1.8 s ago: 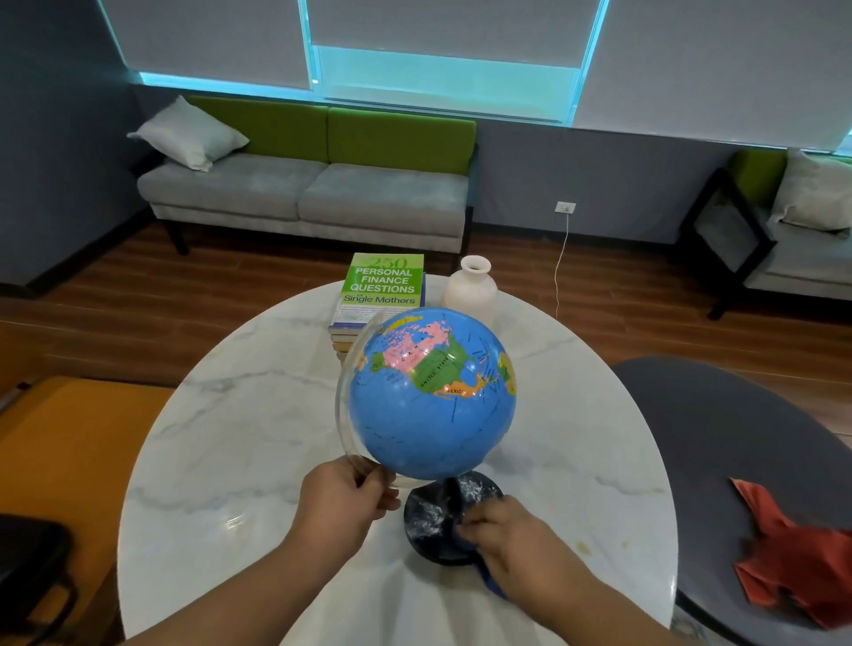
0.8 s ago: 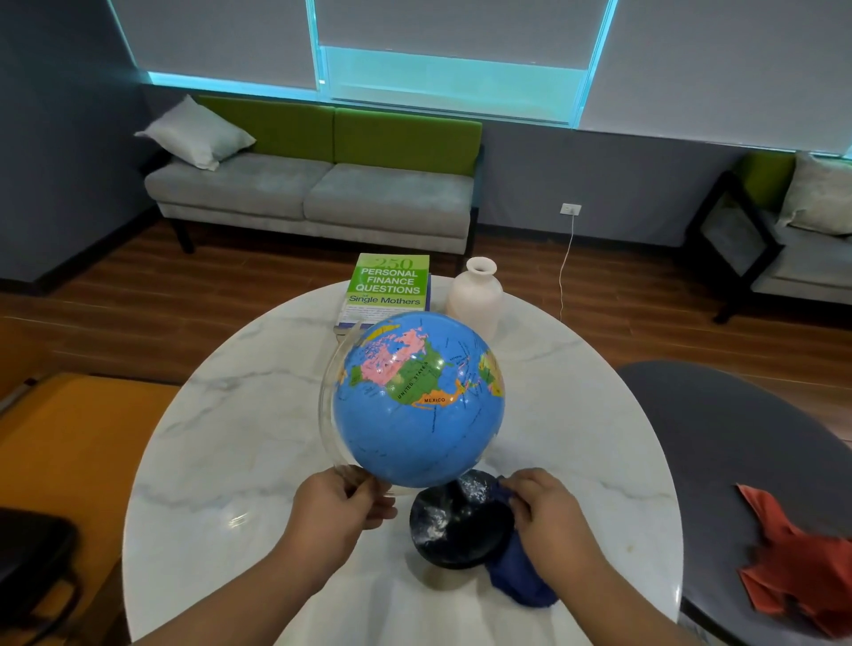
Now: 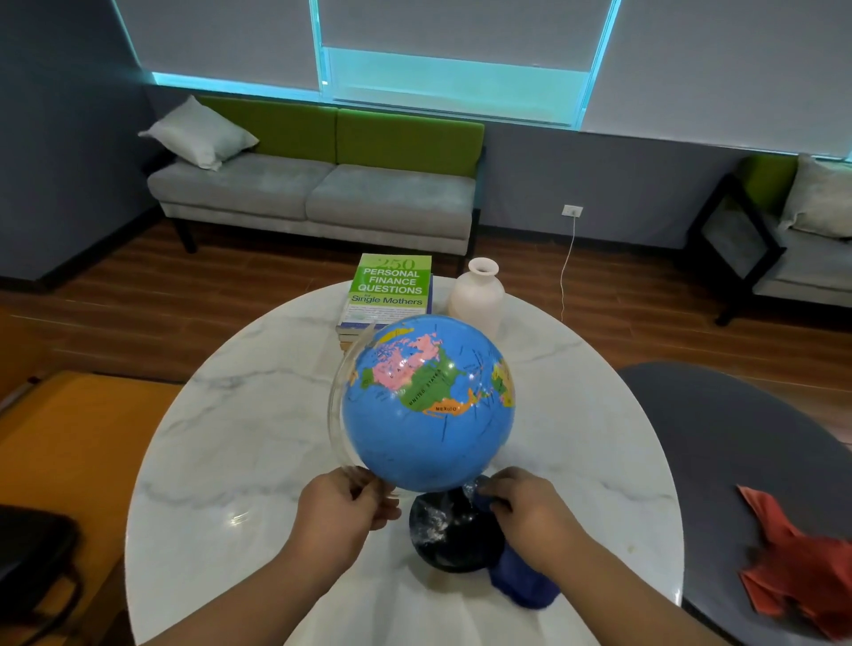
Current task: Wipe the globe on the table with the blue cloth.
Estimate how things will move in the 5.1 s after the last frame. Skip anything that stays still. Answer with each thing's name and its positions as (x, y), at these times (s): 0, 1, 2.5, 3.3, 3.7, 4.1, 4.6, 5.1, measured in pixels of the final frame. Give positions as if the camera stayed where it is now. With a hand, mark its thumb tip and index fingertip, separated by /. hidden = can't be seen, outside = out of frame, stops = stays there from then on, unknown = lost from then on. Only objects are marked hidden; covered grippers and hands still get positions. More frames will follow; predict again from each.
blue globe on black stand: (427, 409) (438, 403) (442, 391) (441, 395) (441, 401) (443, 402) (459, 422) (482, 457)
blue cloth: (522, 578) (450, 550) (428, 511) (504, 583) (503, 581) (511, 573) (592, 423) (422, 439)
left hand: (379, 479)/(385, 488) (387, 467)/(392, 479) (399, 463)/(407, 479) (397, 464)/(404, 477) (392, 469)/(400, 482) (389, 471)/(398, 480) (408, 492)/(405, 506) (358, 402)/(366, 414)
right hand: (494, 497)/(472, 490) (459, 559)/(436, 553) (452, 592)/(427, 554) (475, 528)/(455, 517) (489, 538)/(468, 527) (505, 513)/(488, 510) (601, 354)/(597, 330) (412, 312)/(407, 285)

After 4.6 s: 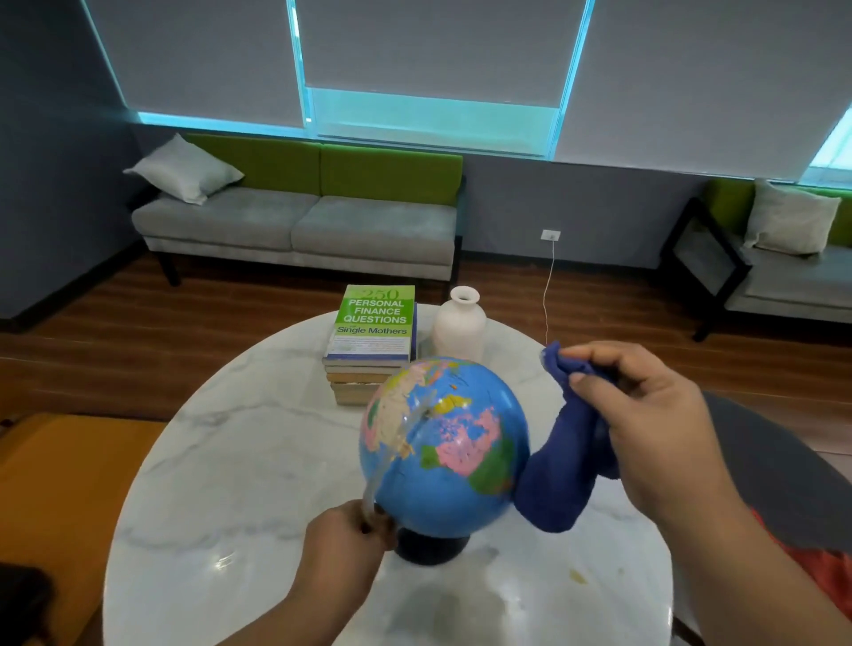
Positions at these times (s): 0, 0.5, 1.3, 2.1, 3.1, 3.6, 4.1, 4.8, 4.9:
blue globe on black stand: (443, 450) (461, 485) (457, 463) (497, 453) (494, 436) (484, 426) (458, 425) (462, 419) (474, 417)
blue cloth: (567, 446) (404, 470) (225, 464) (264, 510) (317, 512) (323, 516) (370, 531) (384, 486) (386, 496)
left hand: (396, 523)/(394, 537) (343, 435)/(352, 446) (223, 437)/(232, 430) (273, 483)/(271, 493) (399, 494)/(417, 488) (395, 534)/(420, 508) (370, 516)/(392, 491) (377, 540)/(407, 490) (380, 554)/(412, 508)
right hand: (572, 379)/(565, 358) (392, 349)/(385, 325) (474, 582)/(462, 563) (436, 513)/(470, 488) (454, 522)/(448, 510) (444, 503)/(441, 495) (446, 501)/(438, 491) (435, 489)/(435, 487) (431, 483)/(432, 483)

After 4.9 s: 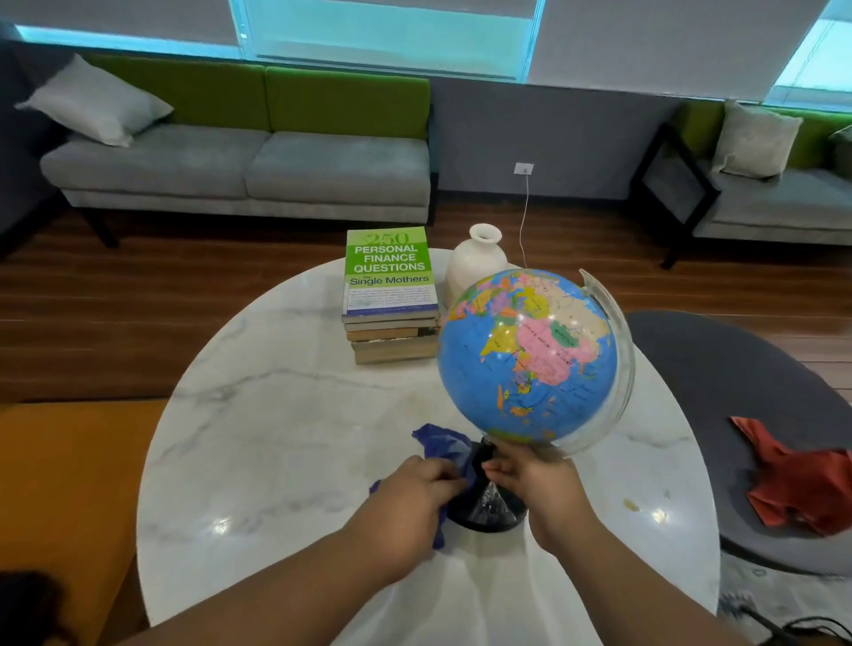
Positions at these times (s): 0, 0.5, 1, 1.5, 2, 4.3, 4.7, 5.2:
blue globe on black stand: (528, 365) (511, 369) (514, 370) (508, 372) (498, 388) (555, 447) (447, 388) (407, 410)
blue cloth: (441, 456) (432, 456) (438, 471) (423, 493) (420, 515) (621, 620) (667, 545) (573, 564)
left hand: (446, 514)/(470, 465) (409, 581)/(446, 510) (420, 595)/(461, 526) (437, 488)/(443, 484) (426, 528)/(436, 479) (513, 481)/(535, 481) (489, 480)/(503, 491) (473, 495)/(484, 500)
right hand: (492, 437)/(492, 438) (494, 446)/(493, 447) (491, 446)/(491, 446) (491, 446)/(492, 446) (488, 467)/(494, 450) (616, 558)/(589, 553) (681, 505)/(649, 509) (588, 527)/(567, 530)

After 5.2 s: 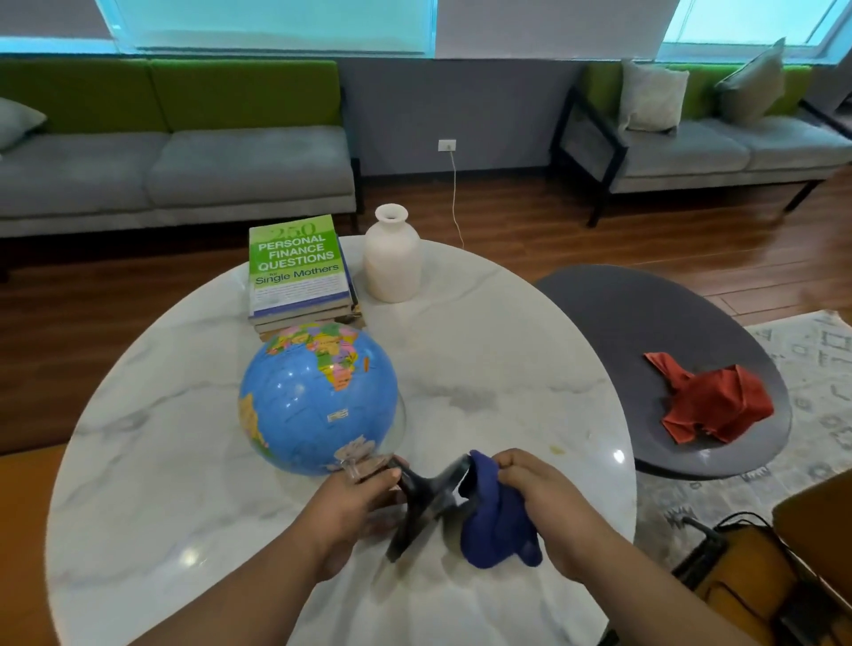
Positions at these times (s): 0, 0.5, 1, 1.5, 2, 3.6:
blue globe on black stand: (324, 402) (320, 384) (355, 372) (351, 379) (357, 385) (347, 388)
blue cloth: (495, 515) (510, 490) (442, 483) (450, 502) (449, 510) (461, 527)
left hand: (400, 472)/(411, 474) (396, 459)/(403, 461) (401, 471)/(402, 465) (403, 475)/(400, 464) stops
right hand: (505, 479)/(489, 486) (523, 459)/(502, 465) (444, 484)/(433, 472) (439, 478)/(420, 462) (431, 487)/(407, 484) (398, 479)/(383, 466)

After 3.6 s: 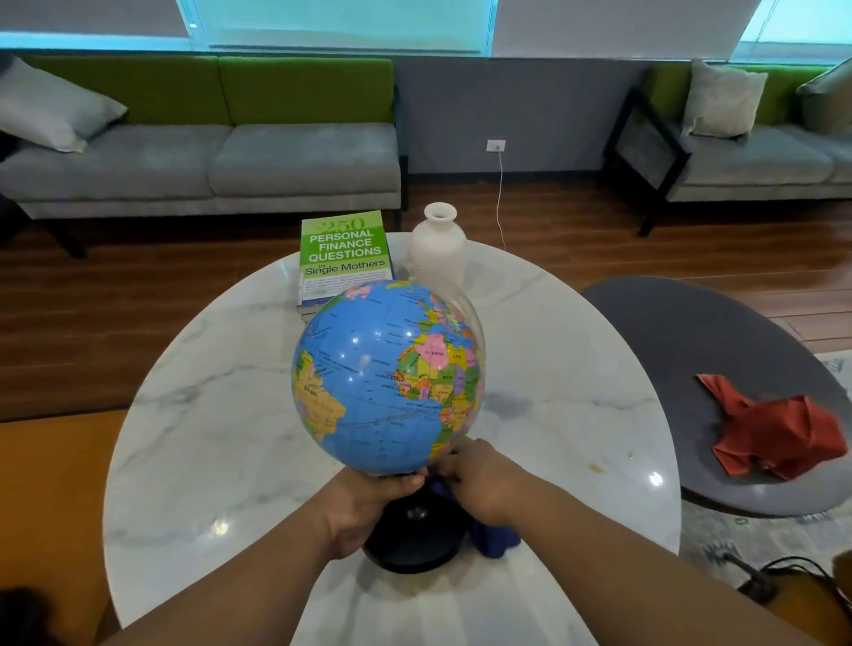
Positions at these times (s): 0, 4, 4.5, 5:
blue globe on black stand: (387, 384) hidden hidden (448, 425)
blue cloth: (490, 535) (312, 506) (325, 511) (338, 515)
left hand: (427, 483)/(428, 465) (387, 507)/(401, 461) unknown

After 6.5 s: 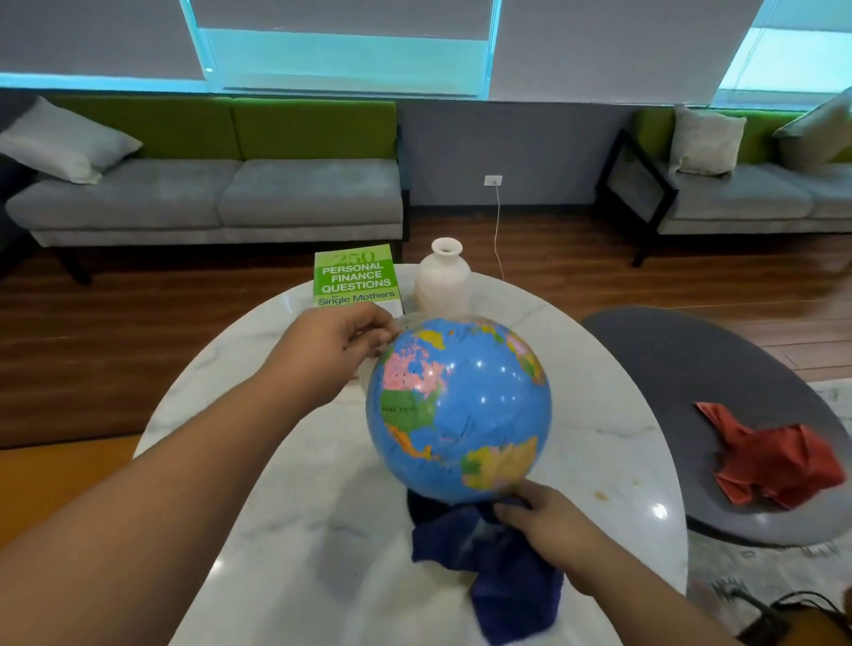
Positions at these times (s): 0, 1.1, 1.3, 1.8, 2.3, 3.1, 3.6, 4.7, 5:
blue globe on black stand: (458, 412) (465, 369) (467, 363) (467, 375) (476, 394) (478, 400) (479, 393) (540, 306) (540, 306)
blue cloth: (497, 566) (507, 481) (486, 475) (501, 491) (544, 501) (554, 500) (578, 470) (551, 432) (543, 422)
left hand: (384, 333)/(396, 334) (382, 321)/(389, 327) (389, 317)/(396, 323) (389, 330)/(397, 335) (401, 341)/(405, 341) (387, 399)/(387, 390) (373, 383)/(386, 376) (464, 333)/(451, 326) (441, 388)/(427, 376)
right hand: (496, 510)/(487, 507) (506, 481)/(492, 462) (494, 441)/(491, 426) (498, 489)/(485, 457) (540, 475)/(528, 466) (564, 470)/(544, 448) (592, 450)/(570, 426) (533, 393)/(516, 361) (527, 375)/(527, 374)

